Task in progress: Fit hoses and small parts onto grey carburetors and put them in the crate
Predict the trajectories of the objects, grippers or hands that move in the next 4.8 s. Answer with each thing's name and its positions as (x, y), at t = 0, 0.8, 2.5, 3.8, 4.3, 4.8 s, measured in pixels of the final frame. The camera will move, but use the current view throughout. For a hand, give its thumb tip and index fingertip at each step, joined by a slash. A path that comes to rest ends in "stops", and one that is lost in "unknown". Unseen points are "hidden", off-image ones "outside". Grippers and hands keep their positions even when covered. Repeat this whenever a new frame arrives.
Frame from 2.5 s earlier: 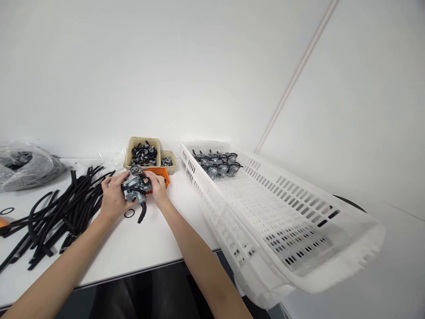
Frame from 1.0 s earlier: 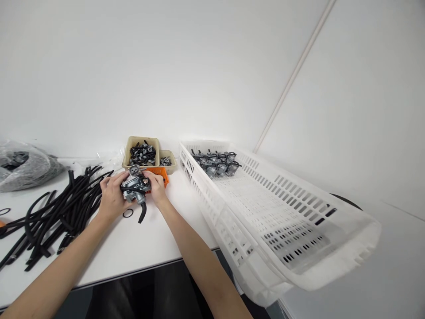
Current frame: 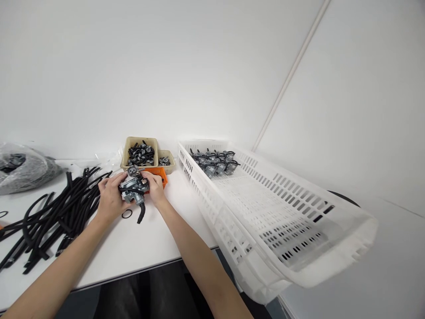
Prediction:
grey carburetor with black hoses: (133, 186) (133, 185) (126, 184) (117, 183) (121, 184) (124, 183)
left hand: (136, 194)/(126, 173) (135, 194)/(125, 174) (132, 192)/(114, 171) unknown
right hand: (143, 173)/(137, 175) (143, 172)/(136, 175) (144, 170)/(132, 173) (125, 188)/(127, 163) (130, 179)/(127, 162) (132, 175)/(130, 162)

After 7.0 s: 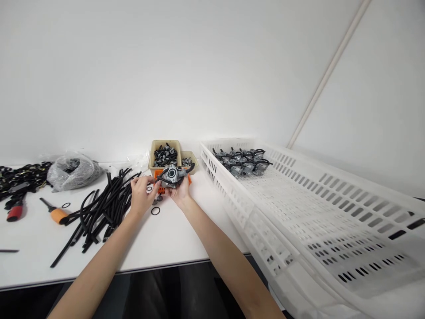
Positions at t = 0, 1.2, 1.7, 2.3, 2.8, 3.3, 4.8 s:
grey carburetor with black hoses: (173, 175) (174, 179) (174, 176) (164, 179) (159, 175) (160, 177) (157, 183)
left hand: (158, 182)/(157, 182) (153, 184)/(154, 179) (170, 194)/(158, 169) (164, 186)/(157, 169) (154, 182)/(149, 167) (153, 182)/(150, 171) (166, 192)/(147, 173)
right hand: (184, 170)/(167, 174) (181, 169)/(166, 175) (188, 167)/(171, 171) (172, 170)/(174, 165) (168, 173)/(170, 161) (166, 174)/(171, 164) (164, 179)/(168, 172)

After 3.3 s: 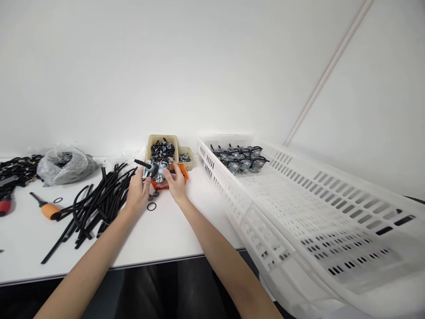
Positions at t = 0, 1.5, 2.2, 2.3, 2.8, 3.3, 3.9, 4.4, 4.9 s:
left hand: (150, 177)/(147, 166) (163, 187)/(143, 168) stops
right hand: (163, 169)/(169, 159) (161, 174)/(165, 167) stops

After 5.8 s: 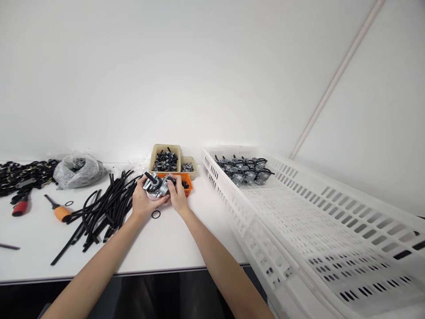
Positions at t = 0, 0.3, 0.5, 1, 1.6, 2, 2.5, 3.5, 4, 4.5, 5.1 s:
left hand: (165, 194)/(149, 176) (165, 194)/(149, 176) (165, 193)/(151, 176) (163, 188)/(147, 173) (160, 186)/(148, 172) stops
right hand: (168, 181)/(168, 176) (169, 180)/(168, 175) (170, 180)/(167, 171) (168, 186)/(165, 166) (166, 182)/(165, 167) (161, 188)/(165, 167) (160, 188)/(164, 167) (162, 183)/(159, 169) (159, 187)/(156, 171) (159, 192)/(156, 171) (161, 187)/(158, 172)

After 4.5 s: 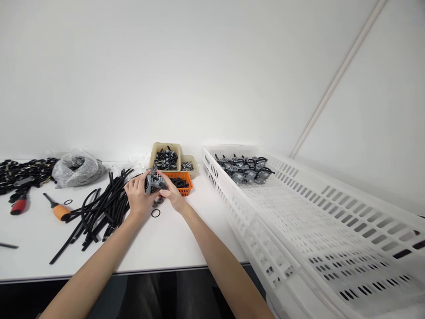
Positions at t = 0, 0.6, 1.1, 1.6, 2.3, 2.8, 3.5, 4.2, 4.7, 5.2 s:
grey carburetor with black hoses: (155, 181) (153, 181) (156, 182) (158, 183) (159, 185) (160, 185) (156, 182) (151, 180) (162, 178) (163, 188)
left hand: (157, 185)/(149, 172) (160, 184)/(147, 171) (165, 186)/(149, 172) (165, 190)/(152, 174) (163, 190)/(155, 174) (162, 190)/(157, 176) (162, 187)/(151, 173) (157, 181)/(147, 174) (146, 179)/(156, 174) (159, 185)/(156, 173)
right hand: (159, 190)/(156, 170) (161, 186)/(158, 170) (169, 178)/(162, 172) (171, 177)/(164, 173) (169, 184)/(162, 169) (168, 194)/(163, 170) (167, 182)/(162, 168) (158, 183)/(161, 168) (171, 174)/(167, 171) (169, 179)/(156, 184)

